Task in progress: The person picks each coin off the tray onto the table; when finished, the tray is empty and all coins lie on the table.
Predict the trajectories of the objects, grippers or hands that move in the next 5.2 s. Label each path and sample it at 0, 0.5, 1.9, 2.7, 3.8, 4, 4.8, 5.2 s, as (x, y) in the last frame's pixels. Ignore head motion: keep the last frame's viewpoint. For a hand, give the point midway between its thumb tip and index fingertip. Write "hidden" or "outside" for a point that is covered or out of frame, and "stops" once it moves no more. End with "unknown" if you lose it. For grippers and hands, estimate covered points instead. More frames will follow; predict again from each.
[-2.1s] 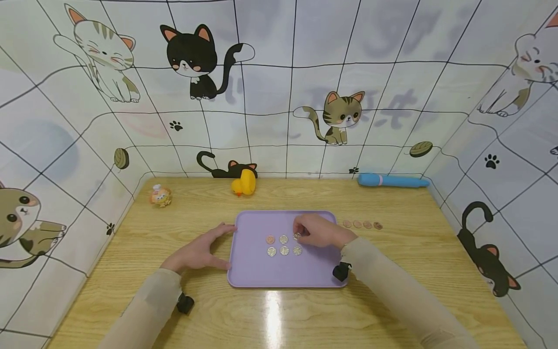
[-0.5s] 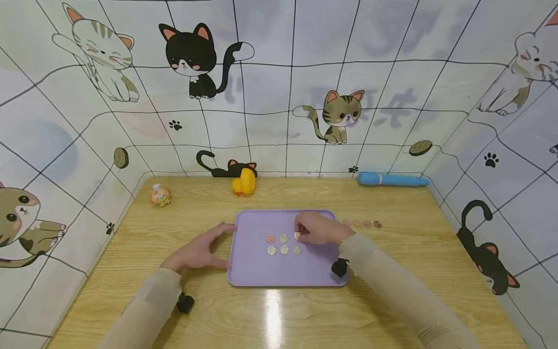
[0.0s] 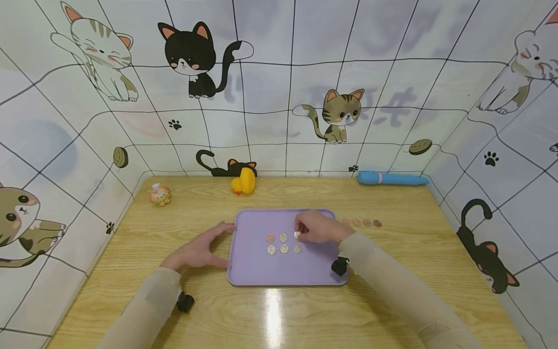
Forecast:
silver coin: (297, 235) (298, 233) (303, 233) (343, 228) (351, 234) stops
right hand: (301, 236) (300, 236) (307, 233) (348, 227) (356, 231) stops

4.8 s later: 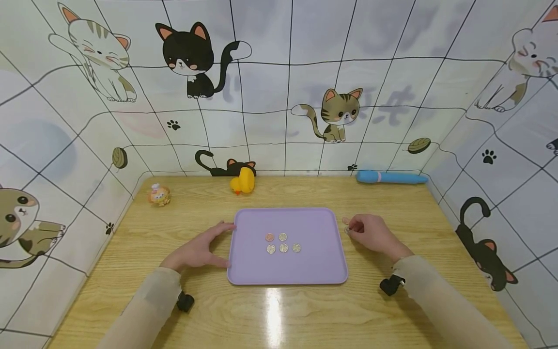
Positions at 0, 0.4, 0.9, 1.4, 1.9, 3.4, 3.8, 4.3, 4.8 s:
right hand: (353, 231) (353, 232) (353, 231) (346, 213) (313, 229) (285, 239) stops

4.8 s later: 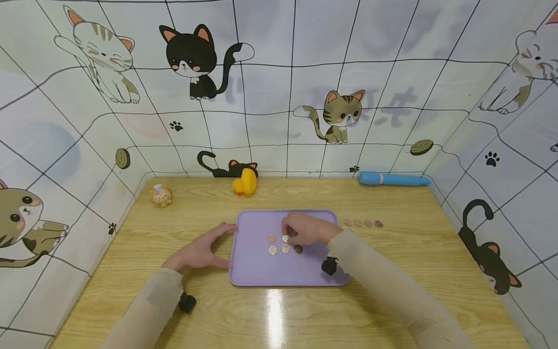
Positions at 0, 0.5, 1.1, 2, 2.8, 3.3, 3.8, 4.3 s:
silver coin: (285, 238) (285, 237) (286, 236) (297, 236) (347, 226) (362, 231) stops
right hand: (291, 239) (291, 239) (289, 238) (301, 236) (351, 225) (366, 228) stops

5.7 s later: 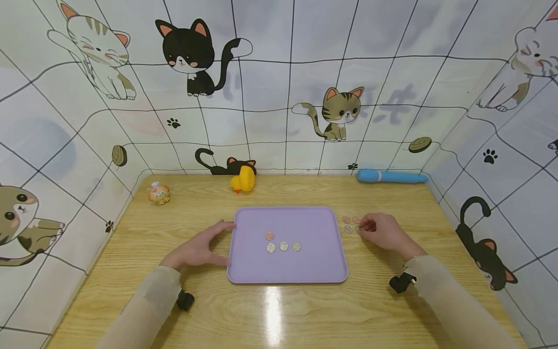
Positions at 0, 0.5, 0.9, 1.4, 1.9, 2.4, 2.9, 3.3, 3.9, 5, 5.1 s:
right hand: (363, 231) (362, 223) (344, 215) (312, 230) (282, 235) (271, 239) stops

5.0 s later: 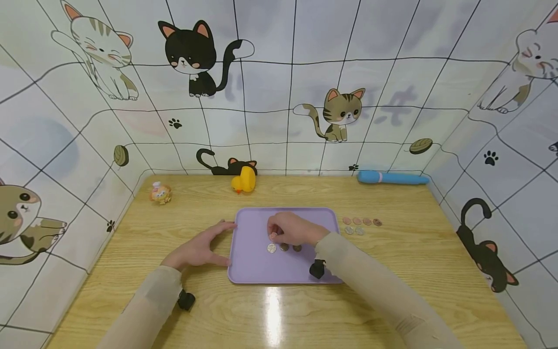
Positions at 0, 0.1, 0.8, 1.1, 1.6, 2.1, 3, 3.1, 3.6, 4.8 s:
shiny copper coin: (273, 236) (274, 235) (276, 234) (284, 236) (310, 234) (346, 228) (372, 232) stops
right hand: (275, 238) (275, 239) (278, 238) (285, 239) (312, 235) (347, 228) (375, 232) stops

